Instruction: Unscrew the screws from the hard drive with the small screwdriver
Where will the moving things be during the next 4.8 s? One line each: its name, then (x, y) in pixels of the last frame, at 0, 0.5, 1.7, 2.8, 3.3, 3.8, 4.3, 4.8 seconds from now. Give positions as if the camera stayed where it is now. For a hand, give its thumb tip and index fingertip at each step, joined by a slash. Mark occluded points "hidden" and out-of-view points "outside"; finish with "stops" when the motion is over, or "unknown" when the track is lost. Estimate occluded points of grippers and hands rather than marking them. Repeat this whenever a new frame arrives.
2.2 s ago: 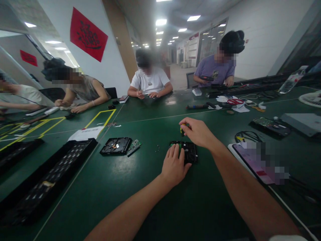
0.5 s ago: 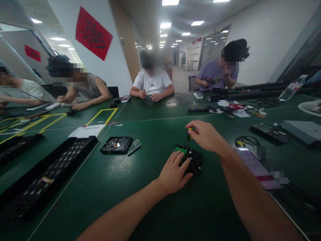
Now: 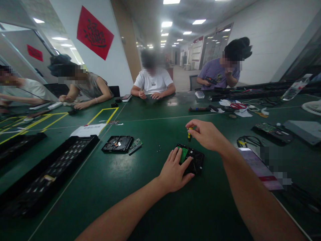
right hand: (190, 130)/(187, 128) (189, 131)/(187, 129) (186, 130)/(191, 132) (182, 125)/(180, 133) (184, 127)/(186, 131) (180, 130)/(184, 133) (182, 127)/(185, 132) (183, 126)/(186, 131)

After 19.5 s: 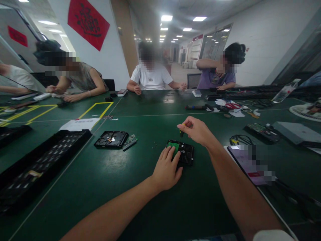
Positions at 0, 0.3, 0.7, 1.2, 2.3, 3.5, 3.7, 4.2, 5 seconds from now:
right hand: (178, 125)/(184, 128) (179, 126)/(182, 128) (178, 127)/(183, 129) (179, 128)/(179, 128) (180, 123)/(181, 125) (183, 120)/(180, 125) (182, 120)/(180, 124) (181, 122)/(179, 126) (182, 119)/(180, 126)

